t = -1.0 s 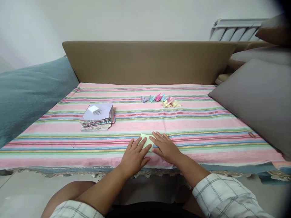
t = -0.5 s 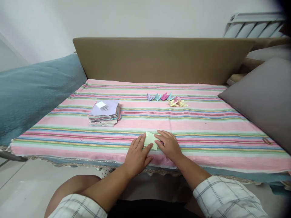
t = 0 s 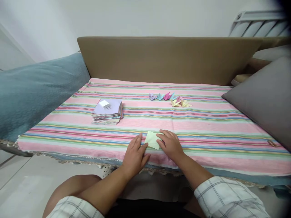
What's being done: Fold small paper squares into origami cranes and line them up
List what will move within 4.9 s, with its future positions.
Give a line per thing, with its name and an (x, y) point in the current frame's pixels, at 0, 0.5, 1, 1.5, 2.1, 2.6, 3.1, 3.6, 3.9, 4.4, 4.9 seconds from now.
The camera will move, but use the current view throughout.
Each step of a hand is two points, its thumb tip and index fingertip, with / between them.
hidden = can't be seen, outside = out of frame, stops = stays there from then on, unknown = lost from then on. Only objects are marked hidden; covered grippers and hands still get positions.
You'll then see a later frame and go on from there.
left hand: (148, 154)/(148, 144) (159, 160)/(157, 141) (158, 158)/(157, 141) (161, 158)/(157, 142) (161, 157)/(161, 140) (159, 156)/(160, 142) (161, 158)/(161, 141) (159, 157)/(160, 141) (158, 160)/(158, 142) (151, 160)/(150, 144) (152, 145)/(154, 143)
right hand: (158, 140)/(156, 135) (158, 139)/(156, 133) (160, 139)/(159, 128) (162, 142)/(167, 127) (163, 151)/(162, 137) (157, 154)/(156, 134) (161, 146)/(162, 131) (154, 157)/(153, 134) (155, 153)/(154, 135) (154, 153)/(153, 135) (156, 144)/(153, 135)

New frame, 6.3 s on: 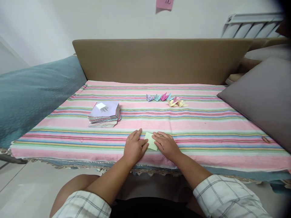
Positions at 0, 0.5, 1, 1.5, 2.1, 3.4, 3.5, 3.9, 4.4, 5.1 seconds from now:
left hand: (147, 143)/(148, 140) (144, 146)/(143, 147) (148, 153)/(148, 148) (156, 160)/(156, 141) (156, 159)/(157, 143) (154, 158)/(156, 145) (154, 159)/(156, 144) (155, 160)/(157, 144) (155, 159)/(157, 143) (153, 160)/(153, 144)

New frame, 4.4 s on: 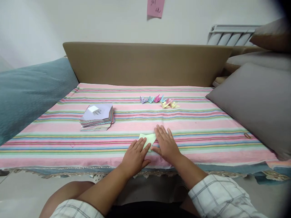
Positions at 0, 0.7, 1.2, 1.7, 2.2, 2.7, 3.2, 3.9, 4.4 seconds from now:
left hand: (150, 161)/(151, 145) (147, 162)/(147, 146) (143, 162)/(142, 148) (153, 164)/(148, 141) (146, 166)/(147, 146) (146, 165)/(146, 146) (145, 163)/(146, 146) (145, 165)/(146, 146) (157, 156)/(152, 135)
right hand: (149, 149)/(153, 131) (147, 155)/(147, 137) (147, 154)/(147, 137) (147, 155)/(147, 137) (148, 143)/(147, 136) (154, 140)/(149, 135) (165, 131)/(162, 127) (149, 152)/(149, 136) (152, 151)/(152, 134)

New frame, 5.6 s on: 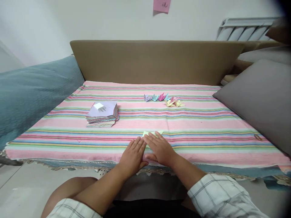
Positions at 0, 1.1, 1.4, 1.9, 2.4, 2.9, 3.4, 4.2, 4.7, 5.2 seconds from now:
left hand: (148, 163)/(147, 142) (146, 161)/(147, 142) (146, 161)/(147, 142) (145, 160)/(147, 142) (141, 158)/(140, 143) (156, 154)/(155, 140) (154, 155)/(154, 140) (151, 148)/(155, 135) (148, 147)/(153, 133) (141, 136)/(147, 127)
right hand: (146, 156)/(145, 137) (153, 157)/(150, 144) (158, 147)/(158, 141) (150, 152)/(149, 135) (154, 147)/(155, 132) (155, 148)/(156, 132) (162, 131)/(163, 133) (160, 128)/(161, 132) (159, 128)/(160, 132) (154, 136)/(156, 128)

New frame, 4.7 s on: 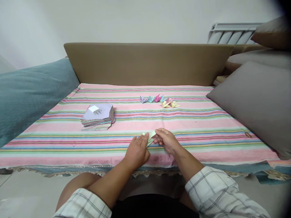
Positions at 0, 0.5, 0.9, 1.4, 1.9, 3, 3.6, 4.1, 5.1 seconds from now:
light green origami paper: (150, 137) (145, 134) (149, 141) (151, 144) stops
left hand: (144, 149)/(150, 135) (138, 138)/(143, 129) (141, 140)/(146, 132) (148, 147)/(152, 144) (150, 154)/(150, 140) (146, 139)/(146, 143) (149, 136)/(149, 134) (153, 132)/(153, 133) (149, 142)/(151, 124)
right hand: (155, 129)/(156, 133) (150, 138)/(153, 130) (151, 136)/(151, 135) (154, 140)/(154, 138) (159, 150)/(152, 140) (152, 138)/(154, 141) (154, 136)/(156, 139) (153, 137)/(156, 140) (159, 140)/(155, 139)

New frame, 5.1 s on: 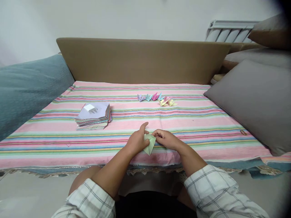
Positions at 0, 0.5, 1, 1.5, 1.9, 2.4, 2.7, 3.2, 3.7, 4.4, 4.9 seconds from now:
left hand: (146, 141)/(148, 123) (148, 136)/(146, 118) (147, 135)/(145, 118) (146, 132)/(144, 116) (146, 137)/(145, 117) (149, 148)/(149, 121) (150, 150)/(149, 122) (145, 136)/(143, 118) (145, 133)/(143, 117) (145, 135)/(146, 124) (145, 148)/(148, 147)
right hand: (157, 139)/(152, 138) (154, 137)/(152, 137) (152, 137)/(151, 137) (153, 137)/(151, 135) (152, 138)/(150, 136) stops

